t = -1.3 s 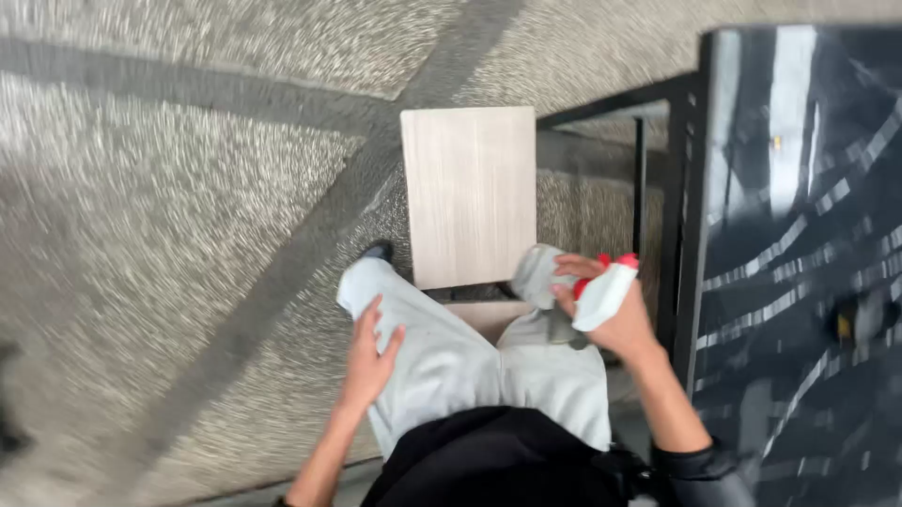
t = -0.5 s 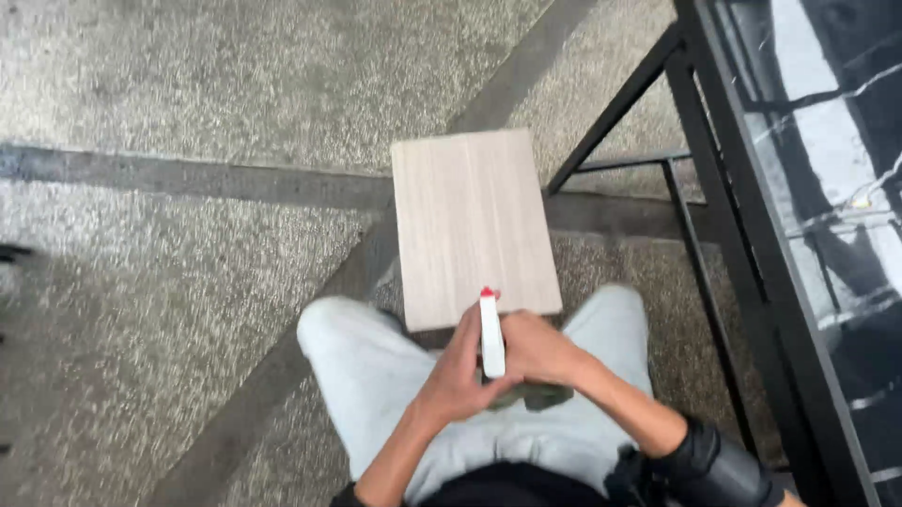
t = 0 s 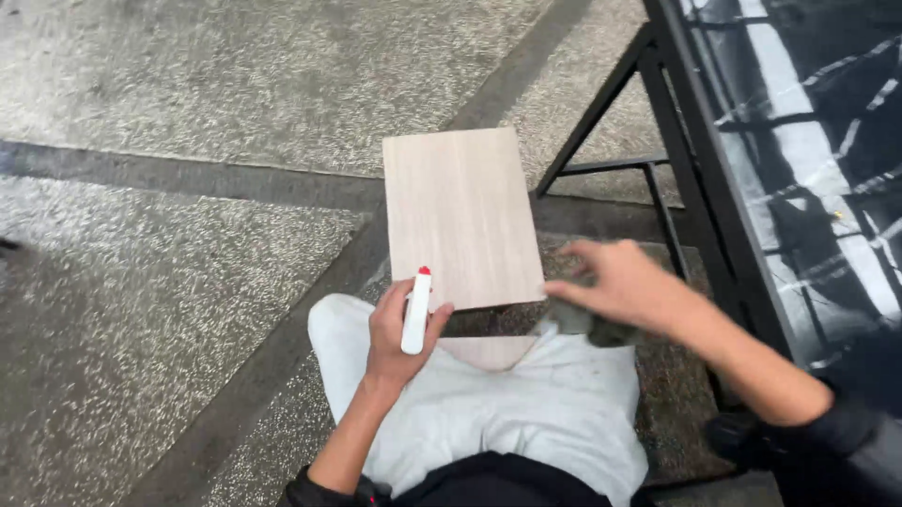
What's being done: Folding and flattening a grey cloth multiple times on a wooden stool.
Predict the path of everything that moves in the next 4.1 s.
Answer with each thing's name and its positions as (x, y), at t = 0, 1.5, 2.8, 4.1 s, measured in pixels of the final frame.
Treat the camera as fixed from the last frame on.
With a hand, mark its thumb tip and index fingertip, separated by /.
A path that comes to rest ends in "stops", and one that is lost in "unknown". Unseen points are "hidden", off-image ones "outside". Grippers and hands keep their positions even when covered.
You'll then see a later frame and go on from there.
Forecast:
clear spray bottle with white and red trigger: (414, 324) (420, 322) (418, 307) (422, 350)
grey cloth: (595, 321) (578, 309) (580, 312) (571, 312)
left hand: (450, 308)/(423, 281) (445, 308)/(428, 321) (452, 294)/(433, 278) (452, 346)/(437, 340)
right hand: (546, 293)/(564, 258) (559, 341)/(572, 296) (560, 332)/(575, 310) (558, 326)/(575, 309)

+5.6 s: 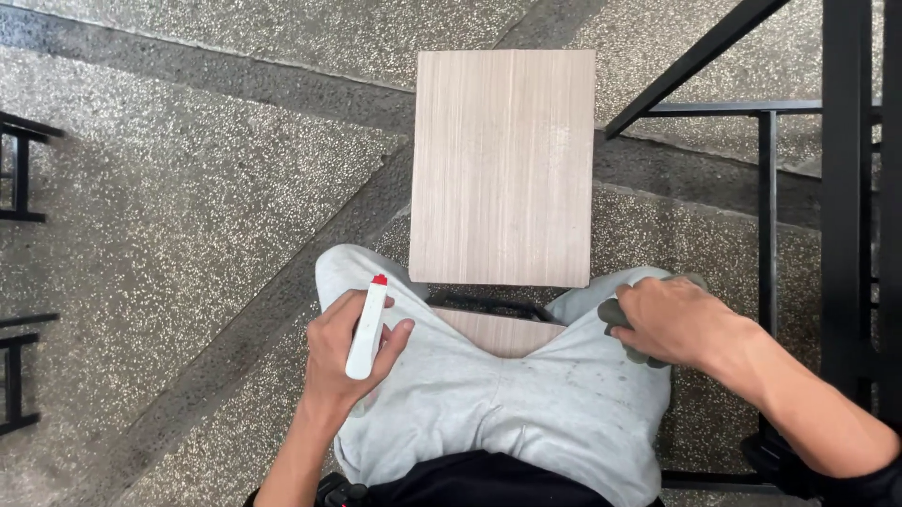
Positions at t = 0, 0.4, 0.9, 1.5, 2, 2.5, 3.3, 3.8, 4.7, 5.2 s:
clear spray bottle with white and red trigger: (365, 341) (375, 342) (381, 334) (365, 330) (387, 326) (400, 319) (382, 345) (384, 370) (437, 240) (880, 133)
grey cloth: (631, 318) (629, 320) (623, 319) (624, 317) (621, 320) (633, 317) (631, 312) (628, 317) (642, 301) (619, 303)
left hand: (409, 321)/(392, 308) (428, 325)/(410, 298) (435, 322)/(409, 279) (408, 294)/(386, 297) (442, 304)/(421, 282) (461, 296)/(441, 290) (452, 341)/(436, 307) (441, 360)/(429, 348) (601, 248)/(594, 205) outside
right hand: (614, 333)/(639, 315) (614, 332)/(634, 315) (612, 331)/(630, 313) (613, 332)/(632, 317) (610, 335)/(629, 319) (615, 334)/(626, 322) (619, 337)/(629, 327) (615, 342)/(627, 326) (594, 345)/(590, 331) (572, 345)/(568, 326)

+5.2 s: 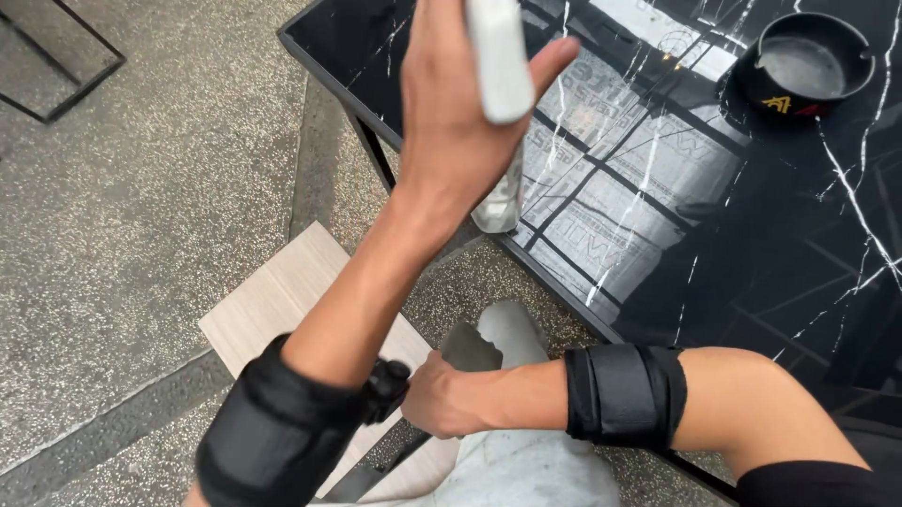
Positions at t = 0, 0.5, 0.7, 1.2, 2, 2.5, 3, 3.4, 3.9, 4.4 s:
clear spray bottle with white and red trigger: (500, 134) (574, 102) (611, 86) (611, 86) (611, 86) hidden hidden hidden hidden hidden
grey cloth: (465, 355) (440, 315) (365, 338) (343, 372) (311, 384) (277, 335) (335, 352) (313, 322) (290, 286) (291, 290)
right hand: (453, 420)/(445, 405) (420, 376)/(408, 369) (367, 340)/(370, 329) (366, 317)/(353, 313) (361, 356)/(359, 341) (351, 353)/(331, 340) (340, 358)/(321, 333) (312, 327)/(297, 304) (291, 297)/(278, 273) (291, 297)/(277, 274)

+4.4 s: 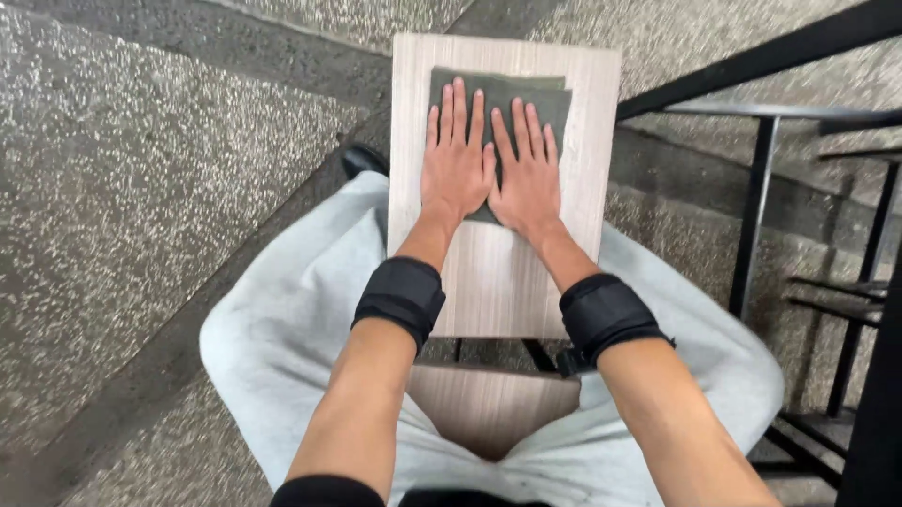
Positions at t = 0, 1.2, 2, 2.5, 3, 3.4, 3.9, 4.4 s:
grey cloth: (495, 145) (506, 64) (468, 286) (464, 171) (457, 48) (459, 80) (467, 257) (538, 285)
left hand: (489, 147)/(476, 92) (500, 55)/outside (467, 285)/(455, 239) (456, 173)/(444, 118) (452, 19)/(444, 20) (454, 67)/(443, 16) (463, 259)/(452, 214) (540, 286)/(527, 243)
right hand: (491, 156)/(498, 113) (501, 64)/(509, 16) (468, 291)/(477, 248) (457, 181)/(464, 136) (445, 31)/outside (451, 71)/(459, 24) (466, 266)/(470, 223) (544, 297)/(544, 256)

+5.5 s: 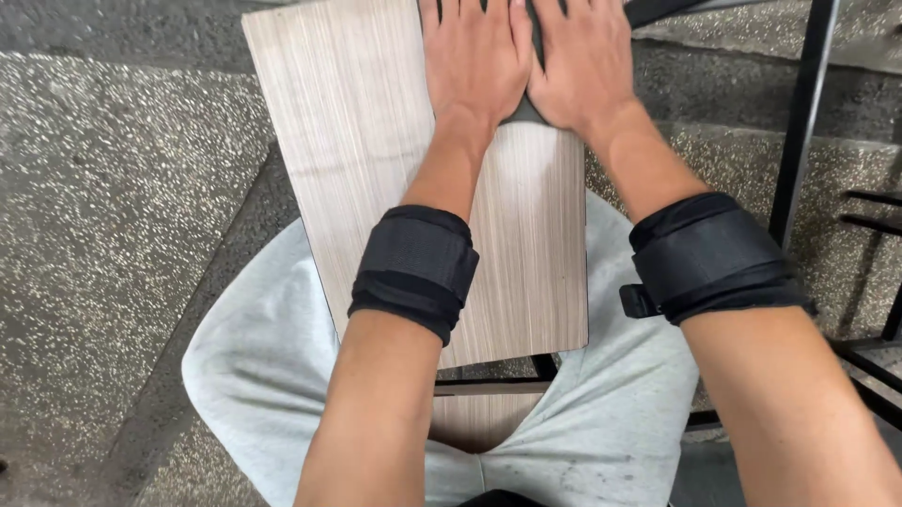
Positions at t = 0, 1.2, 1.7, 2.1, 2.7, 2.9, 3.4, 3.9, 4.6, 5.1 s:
grey cloth: (526, 35) (488, 325) (413, 170) (377, 26) (398, 122) (428, 227) (450, 336) (431, 218) (385, 66) (437, 289)
right hand: (524, 30)/outside (478, 340)/(489, 289) (410, 188)/(404, 126) (372, 36)/outside (399, 144)/(393, 74) (429, 243)/(427, 185) (452, 346)/(451, 296) (427, 232)/(426, 172) (383, 87)/(375, 14) (439, 304)/(435, 249)

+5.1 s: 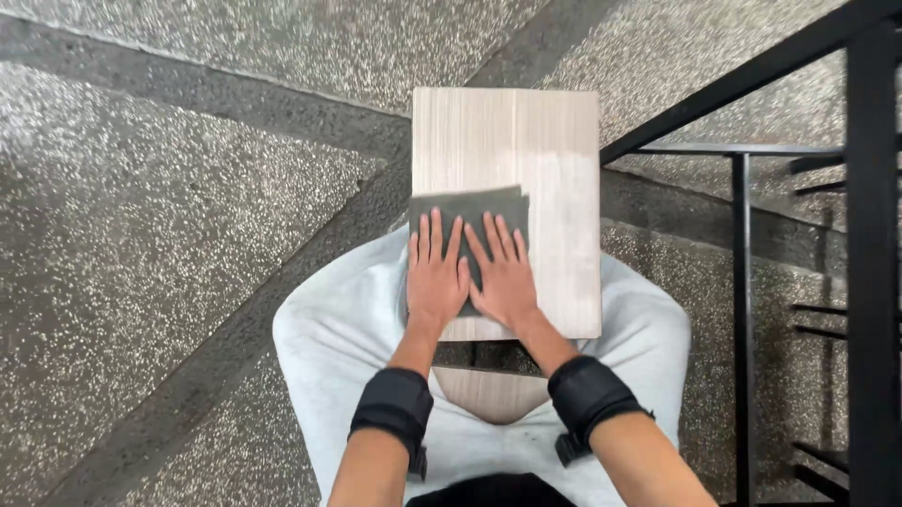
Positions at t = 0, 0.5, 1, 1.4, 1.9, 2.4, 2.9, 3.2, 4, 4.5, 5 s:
grey cloth: (468, 253) (526, 301) (540, 217) (537, 115) (543, 115) (546, 261) (524, 300) (471, 247) (446, 114) (499, 120) (546, 145)
left hand: (465, 259)/(459, 216) (524, 307)/(511, 265) (540, 222)/(531, 179) (535, 120)/(529, 76) (538, 111)/(533, 66) (542, 264)/(539, 221) (515, 305)/(514, 263) (466, 252)/(460, 209) (439, 103)/(429, 74) (493, 111)/(480, 90) (550, 155)/(544, 107)
right hand: (467, 266)/(470, 224) (529, 317)/(525, 275) (543, 230)/(544, 187) (537, 126)/(540, 85) (542, 118)/(546, 75) (544, 273)/(552, 232) (515, 312)/(524, 270) (468, 261)/(471, 218) (438, 107)/(444, 77) (493, 115)/(497, 85) (548, 159)/(558, 119)

